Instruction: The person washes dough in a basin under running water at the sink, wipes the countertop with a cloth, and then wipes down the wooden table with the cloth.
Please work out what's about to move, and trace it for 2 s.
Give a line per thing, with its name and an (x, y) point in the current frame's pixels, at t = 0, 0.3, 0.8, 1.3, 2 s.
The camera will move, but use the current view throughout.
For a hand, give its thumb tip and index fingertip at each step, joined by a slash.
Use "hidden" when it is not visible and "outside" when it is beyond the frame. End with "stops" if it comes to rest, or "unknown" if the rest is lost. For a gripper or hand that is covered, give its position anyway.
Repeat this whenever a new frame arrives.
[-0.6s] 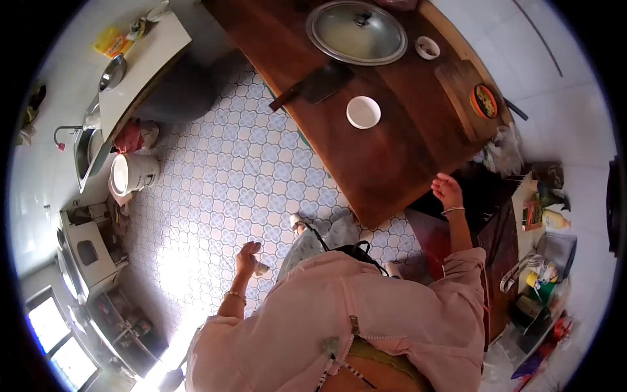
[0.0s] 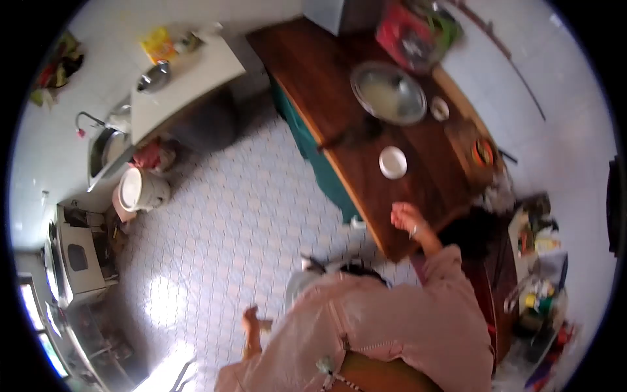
small beige cloth: (265, 324) (276, 328) (283, 323) (292, 316) (224, 330)
left hand: (253, 311)/(255, 308) (269, 318)/(267, 314) (288, 290)/(288, 286) (278, 299)/(281, 293) (212, 326)/(211, 319)
right hand: (398, 211)/(394, 208) (411, 206)/(409, 205) (448, 206)/(448, 206) (432, 197)/(428, 193) (249, 192)/(245, 190)

